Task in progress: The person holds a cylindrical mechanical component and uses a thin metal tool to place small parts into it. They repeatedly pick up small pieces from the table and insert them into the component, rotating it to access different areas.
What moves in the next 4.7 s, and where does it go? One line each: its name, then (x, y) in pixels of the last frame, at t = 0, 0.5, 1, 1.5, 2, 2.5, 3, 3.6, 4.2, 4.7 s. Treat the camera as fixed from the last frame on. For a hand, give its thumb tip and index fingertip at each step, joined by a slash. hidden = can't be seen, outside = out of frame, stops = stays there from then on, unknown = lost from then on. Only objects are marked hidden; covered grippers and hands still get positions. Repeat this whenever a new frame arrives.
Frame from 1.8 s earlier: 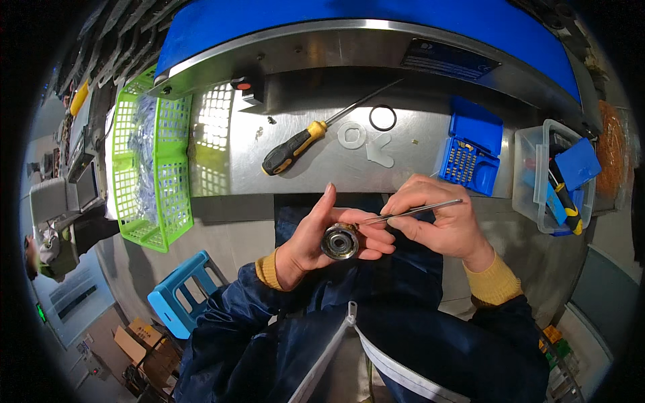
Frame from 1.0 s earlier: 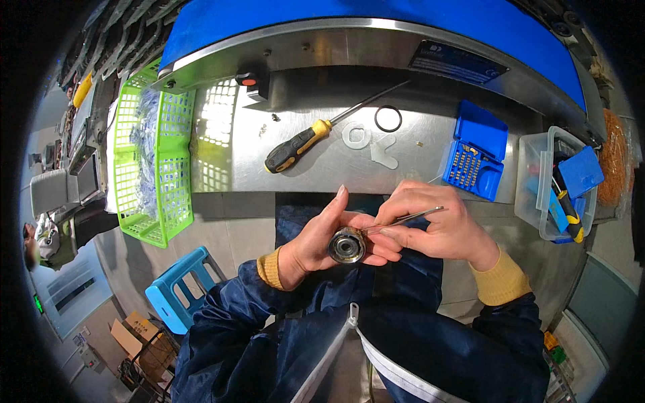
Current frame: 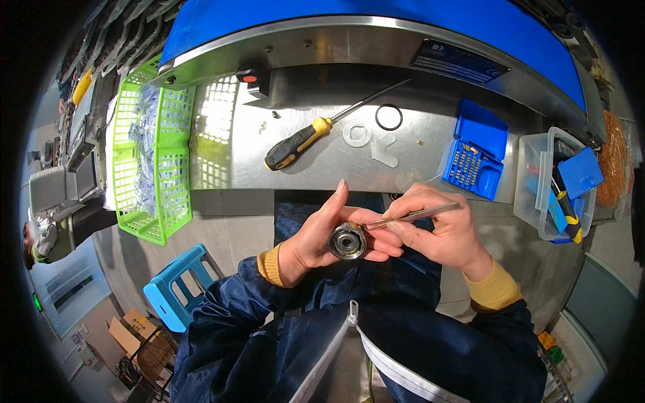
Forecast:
metal tweezers: (413, 216) (415, 214) (409, 249) (410, 254) (411, 254) (426, 220) (420, 219) (419, 219) (420, 218) (418, 223)
right hand: (394, 224)/(393, 215) (394, 222)/(393, 215) (388, 250)/(390, 237) (387, 254)/(390, 242) (391, 254)/(392, 243) (406, 231)/(406, 222) (403, 238)/(401, 226) (403, 239)/(402, 228) (402, 239)/(400, 227) (399, 244)/(395, 233)

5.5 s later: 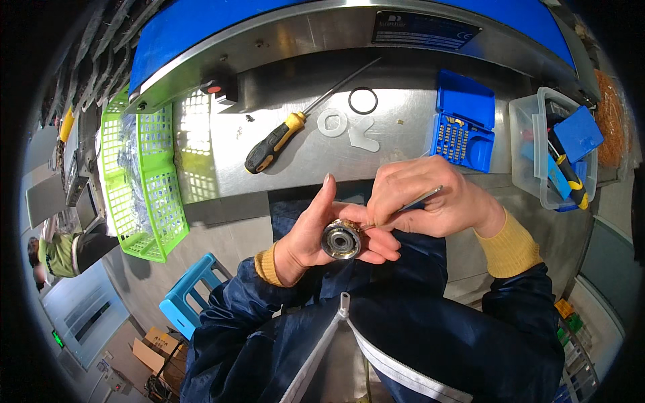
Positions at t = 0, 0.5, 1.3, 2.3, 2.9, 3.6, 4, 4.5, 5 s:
cylindrical metal component: (342, 240) (339, 240) (340, 240) (341, 239) (341, 238) (338, 228) (328, 226) (320, 219) (315, 213)
metal tweezers: (403, 209) (411, 203) (407, 197) (400, 198) (405, 203) (431, 149) (438, 138) (413, 111) (421, 98)
left hand: (314, 169)/(391, 222) (310, 171)/(384, 223) (311, 170)/(387, 224) (315, 170)/(389, 224) (311, 168)/(389, 221) (311, 161)/(361, 210) (307, 165)/(333, 217) (302, 164)/(321, 209) (295, 161)/(315, 201)
right hand: (386, 233)/(379, 223) (393, 227)/(384, 217) (384, 222)/(385, 212) (376, 223)/(378, 210) (386, 223)/(382, 212) (414, 164)/(416, 143) (417, 151)/(419, 134) (406, 125)/(411, 99) (416, 94)/(431, 81)

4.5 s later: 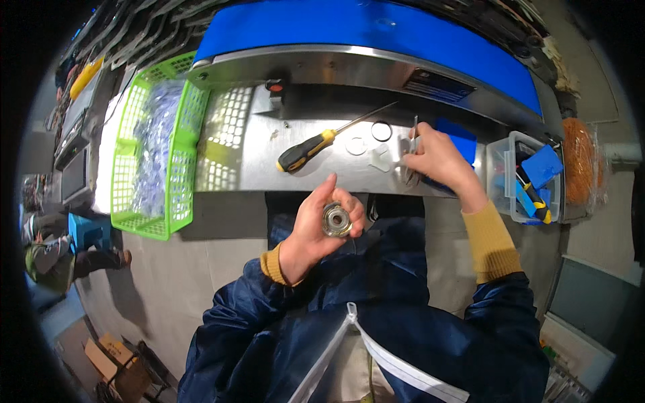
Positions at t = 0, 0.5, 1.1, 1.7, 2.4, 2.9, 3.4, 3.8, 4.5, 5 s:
cylindrical metal component: (337, 220) (332, 215) (338, 207) (356, 196) (363, 197) (370, 196) (378, 193) (383, 187) (378, 196) (379, 197)
metal tweezers: (413, 147) (420, 139) (419, 135) stops
left hand: (326, 172)/(341, 209) (320, 169)/(338, 202) (324, 162)/(342, 191) (333, 153)/(369, 163) (340, 149)/(377, 162) (337, 147)/(384, 162) (336, 132)/(398, 166) (345, 127)/(405, 164) (342, 129)/(408, 162) (342, 128)/(414, 163)
right hand: (408, 156)/(413, 137) (417, 134)/(429, 126) (411, 142)/(412, 122) (357, 219)/(357, 177) (376, 219)/(360, 175) (378, 219)/(364, 173) (386, 211)/(374, 167) (390, 207)/(379, 161) (386, 214)/(369, 174) (389, 213)/(373, 174)

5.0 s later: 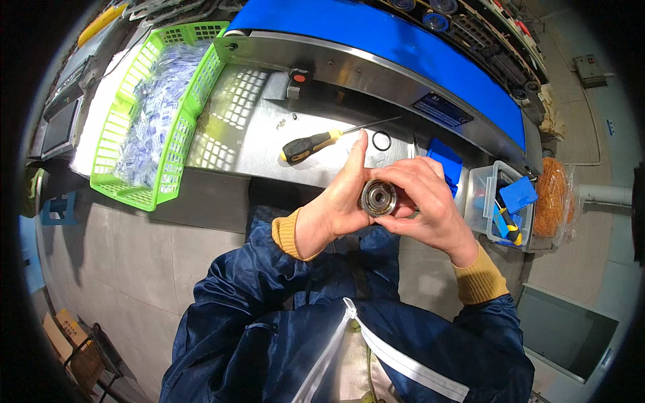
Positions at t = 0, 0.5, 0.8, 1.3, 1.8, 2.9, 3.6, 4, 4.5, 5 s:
cylindrical metal component: (378, 198) (378, 199) (378, 198) (378, 196) (378, 190) (369, 184) (361, 174) (356, 172) (341, 175) (330, 173)
left hand: (353, 130)/(411, 173) (349, 129)/(411, 173) (348, 131)/(413, 166) (344, 134)/(412, 154) (343, 138)/(407, 148) (358, 140)/(397, 144) (344, 132)/(382, 141) (341, 130)/(358, 152) (334, 134)/(347, 156) (332, 140)/(358, 133)
right hand: (385, 215)/(380, 176) (383, 217)/(380, 176) (382, 215)/(380, 174) (382, 214)/(383, 172) (377, 206)/(387, 166) (366, 204)/(385, 162) (401, 204)/(403, 189) (407, 202)/(407, 198) (409, 152)/(418, 148) (420, 159)/(423, 146)

